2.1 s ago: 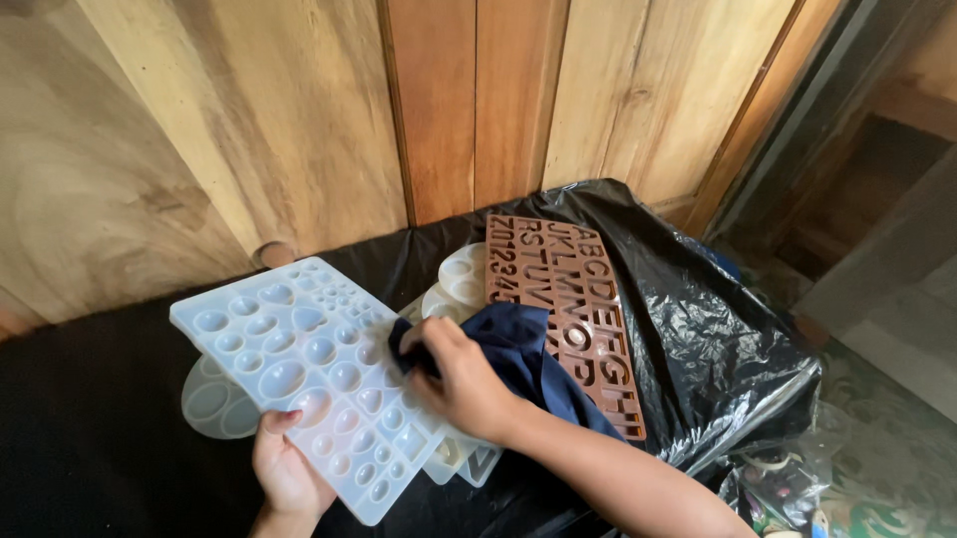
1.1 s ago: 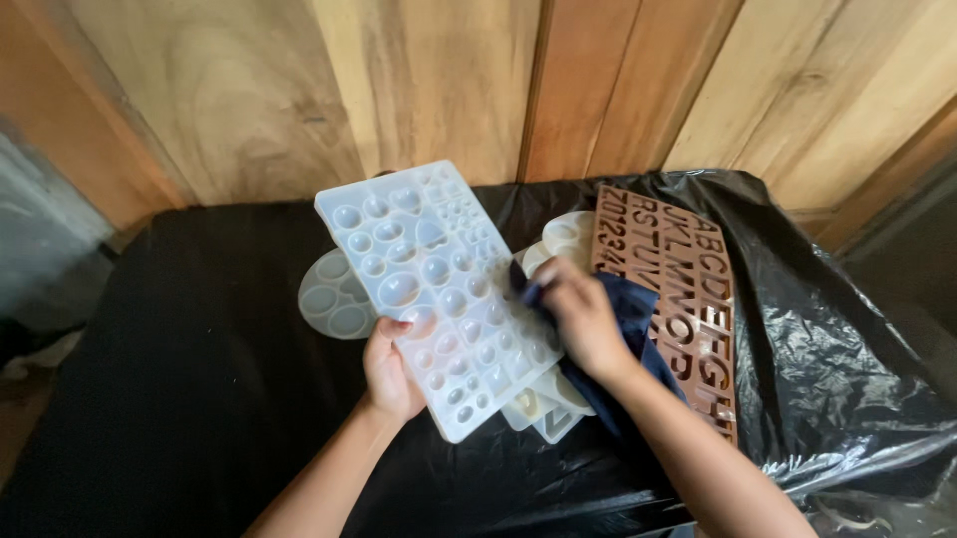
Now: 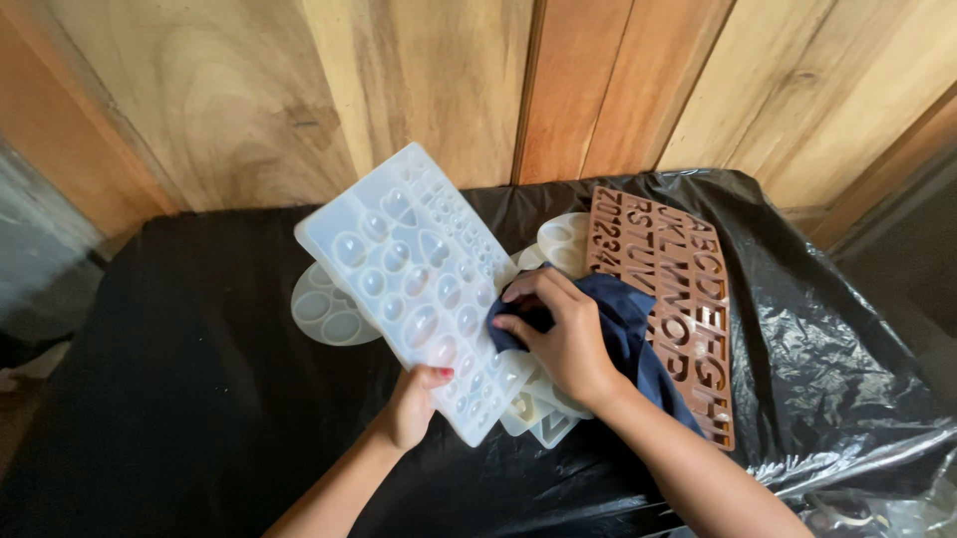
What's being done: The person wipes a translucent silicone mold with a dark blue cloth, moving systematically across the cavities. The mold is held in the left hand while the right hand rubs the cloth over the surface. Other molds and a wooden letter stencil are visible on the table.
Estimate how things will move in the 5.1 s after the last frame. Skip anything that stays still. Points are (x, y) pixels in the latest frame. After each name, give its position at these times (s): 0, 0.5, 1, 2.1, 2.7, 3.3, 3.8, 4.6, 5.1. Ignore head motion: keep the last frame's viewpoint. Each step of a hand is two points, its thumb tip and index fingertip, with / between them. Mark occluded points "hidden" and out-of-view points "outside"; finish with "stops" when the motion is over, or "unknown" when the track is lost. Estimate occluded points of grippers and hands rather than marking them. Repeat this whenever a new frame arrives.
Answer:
translucent rectangular silicone gem mold: (423, 287) (422, 287) (417, 291) (417, 290) (401, 276) stops
dark blue cloth: (610, 329) (608, 328) (609, 327) (612, 335) (588, 309) (591, 358) (614, 336) (590, 332) (591, 353)
left hand: (444, 372)/(468, 322) (446, 373)/(466, 329) (436, 357)/(461, 318) (421, 329)/(442, 290) (392, 329)/(407, 278) (375, 325)/(398, 276) (397, 338)/(417, 285) (390, 326)/(406, 273) (392, 323)/(411, 273)
right hand: (492, 320)/(506, 302) (512, 311)/(508, 298) (493, 315)/(506, 299) (548, 279)/(539, 272) (608, 250)/(611, 248) (519, 321)/(524, 284) (520, 314)/(522, 307) (567, 266)/(563, 247) (514, 314)/(515, 291)

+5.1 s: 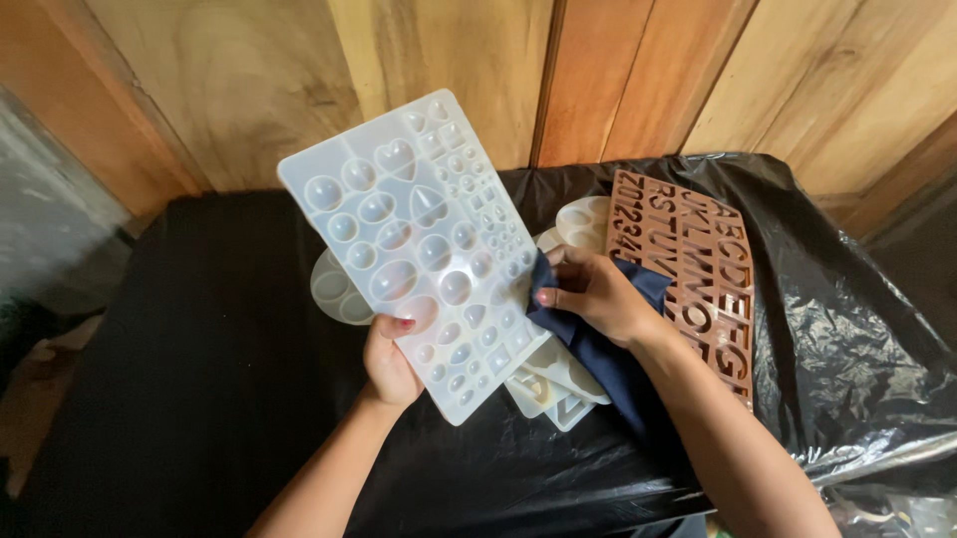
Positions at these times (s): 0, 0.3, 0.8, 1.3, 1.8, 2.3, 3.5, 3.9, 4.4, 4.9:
translucent rectangular silicone gem mold: (420, 251) (422, 249) (406, 256) (395, 258) (432, 279) (402, 259) (405, 254) (397, 246) (424, 253) (410, 247)
dark blue cloth: (610, 338) (622, 310) (603, 280) (599, 305) (608, 311) (602, 286) (595, 294) (585, 312) (589, 318) (583, 324)
left hand: (409, 303)/(428, 253) (416, 303)/(432, 256) (383, 293)/(403, 246) (373, 286)/(400, 249) (399, 283)/(430, 261) (375, 270)/(404, 240) (381, 272)/(413, 247) (381, 269)/(416, 248) (408, 272)/(443, 261) (377, 250)/(416, 245)
right hand: (532, 296)/(533, 274) (535, 287)/(529, 266) (625, 248)/(621, 223) (483, 361)/(492, 288) (502, 361)/(525, 307) (598, 239)/(597, 231) (598, 250)/(585, 237) (472, 359)/(462, 287) (468, 353)/(485, 318) (501, 324)/(476, 319)

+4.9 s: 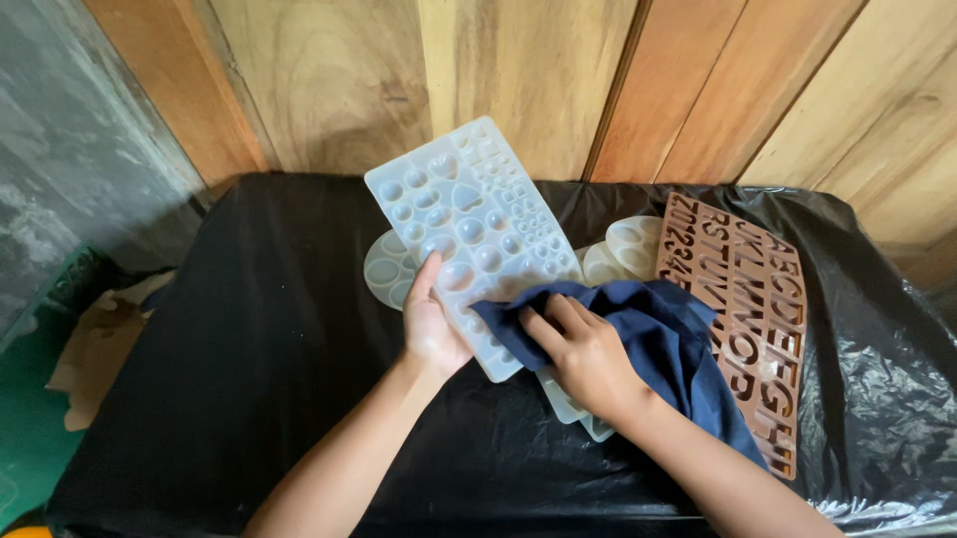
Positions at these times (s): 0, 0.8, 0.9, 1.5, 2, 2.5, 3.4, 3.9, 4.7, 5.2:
translucent rectangular silicone gem mold: (476, 242) (467, 236) (465, 236) (452, 245) (466, 250) (466, 265) (482, 243) (438, 227) (451, 240) (468, 235)
dark blue cloth: (636, 336) (640, 309) (642, 320) (646, 332) (640, 325) (636, 344) (639, 344) (653, 318) (647, 337) (663, 334)
left hand: (446, 241)/(480, 241) (498, 264)/(504, 242) (503, 287)/(511, 266) (523, 295)/(532, 289) (515, 295)/(523, 271) (498, 281)/(516, 268) (520, 297)/(532, 281) (491, 271)/(498, 246) (503, 292)/(505, 267) (516, 301)/(517, 269)
right hand: (552, 327)/(529, 319) (641, 252)/(632, 256) (624, 273)/(617, 269) (532, 334)/(542, 310) (594, 276)/(592, 296) (552, 339)/(530, 328) (544, 332)/(538, 335) (637, 266)/(652, 271) (523, 337)/(535, 289) (528, 346)/(552, 304)

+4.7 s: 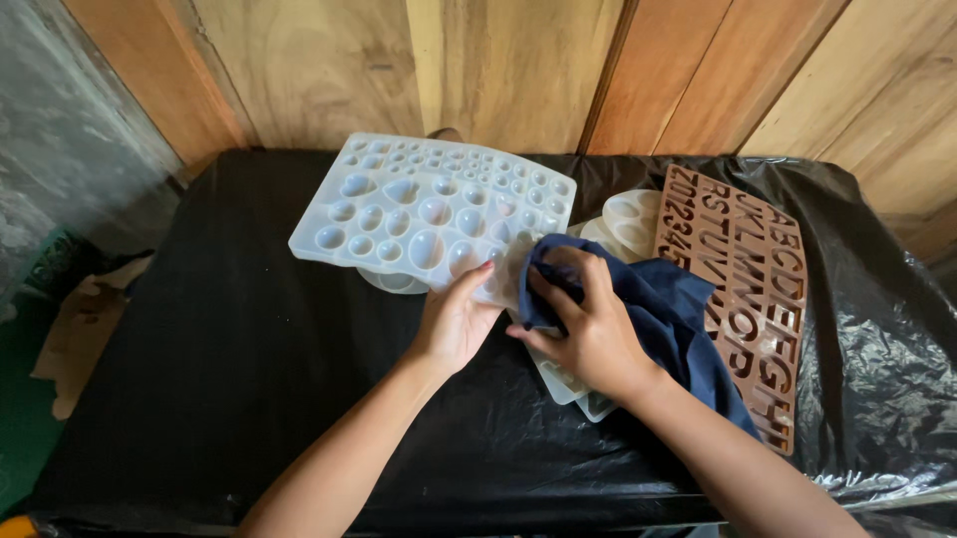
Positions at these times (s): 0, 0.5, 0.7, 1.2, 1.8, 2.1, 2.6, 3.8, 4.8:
translucent rectangular silicone gem mold: (440, 217) (457, 211) (466, 207) (445, 227) (434, 227) (450, 223) (464, 232) (406, 205) (427, 218)
dark blue cloth: (646, 317) (662, 313) (666, 318) (671, 316) (660, 321) (659, 318) (662, 318) (614, 313) (629, 329)
left hand: (495, 271)/(497, 245) (509, 280)/(509, 247) (508, 283)/(508, 250) (492, 267)/(502, 241) (503, 282)/(510, 251) (512, 289)/(514, 246) (506, 280)/(510, 245) (486, 269)/(478, 230) (504, 286)/(497, 243)
right hand: (516, 319)/(529, 268) (522, 327)/(546, 283) (525, 332)/(552, 303) (537, 312)/(554, 277) (543, 307)/(544, 285) (534, 319)/(542, 290) (541, 313)/(555, 313) (591, 285)/(579, 262) (547, 289)/(550, 263)

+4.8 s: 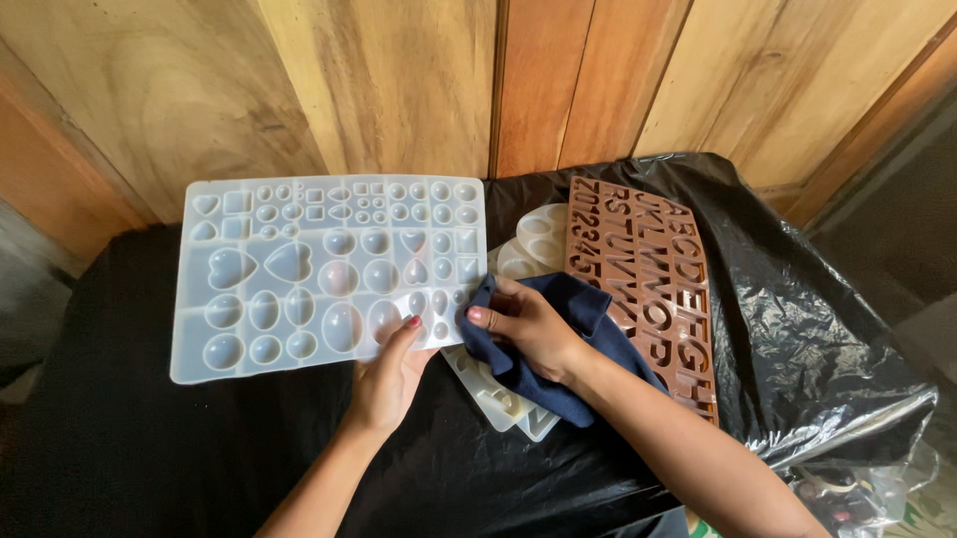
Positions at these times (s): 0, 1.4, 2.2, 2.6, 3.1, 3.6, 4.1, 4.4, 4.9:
translucent rectangular silicone gem mold: (332, 272) (347, 287) (341, 271) (350, 264) (356, 254) (367, 274) (363, 256) (352, 258) (368, 256)
dark blue cloth: (550, 341) (569, 333) (557, 327) (556, 331) (558, 344) (573, 336) (561, 333) (555, 320) (542, 333)
left hand: (422, 324)/(409, 283) (437, 339)/(426, 303) (413, 316)/(401, 279) (423, 327)/(410, 288) (416, 325)/(404, 292) (444, 347)/(432, 311) (423, 327)/(409, 292) (412, 321)/(396, 291) (430, 337)/(412, 300)
right hand: (466, 318)/(468, 291) (477, 310)/(480, 258) (514, 277)/(501, 267) (498, 275)/(499, 269) (466, 327)/(490, 324) (494, 307)/(503, 312) (518, 288)/(505, 289) (561, 235)/(528, 225) (483, 304)/(514, 258)

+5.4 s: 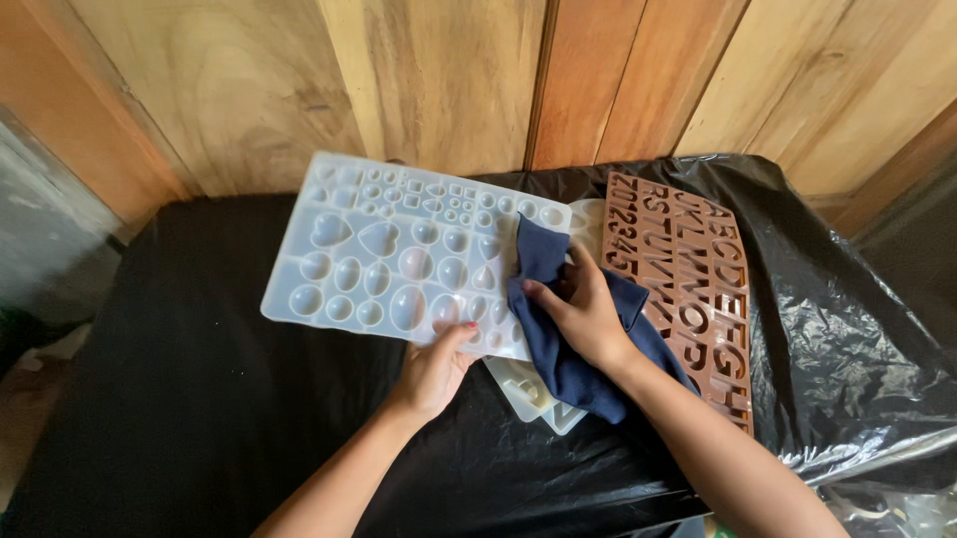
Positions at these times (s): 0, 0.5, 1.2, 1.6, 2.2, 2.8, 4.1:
translucent rectangular silicone gem mold: (414, 256) (426, 262) (421, 255) (409, 247) (398, 242) (409, 246) (427, 262)
left hand: (473, 336)/(463, 299) (477, 344)/(468, 309) (491, 334)/(479, 299) (458, 335)/(448, 308) (444, 317)/(430, 284) (458, 334)/(452, 319) (466, 319)/(453, 283)
right hand: (521, 282)/(538, 246) (531, 286)/(545, 238) (555, 294)/(541, 259) (555, 304)/(534, 255) (542, 293)/(539, 259) (517, 306)/(522, 292) (514, 295)/(538, 263)

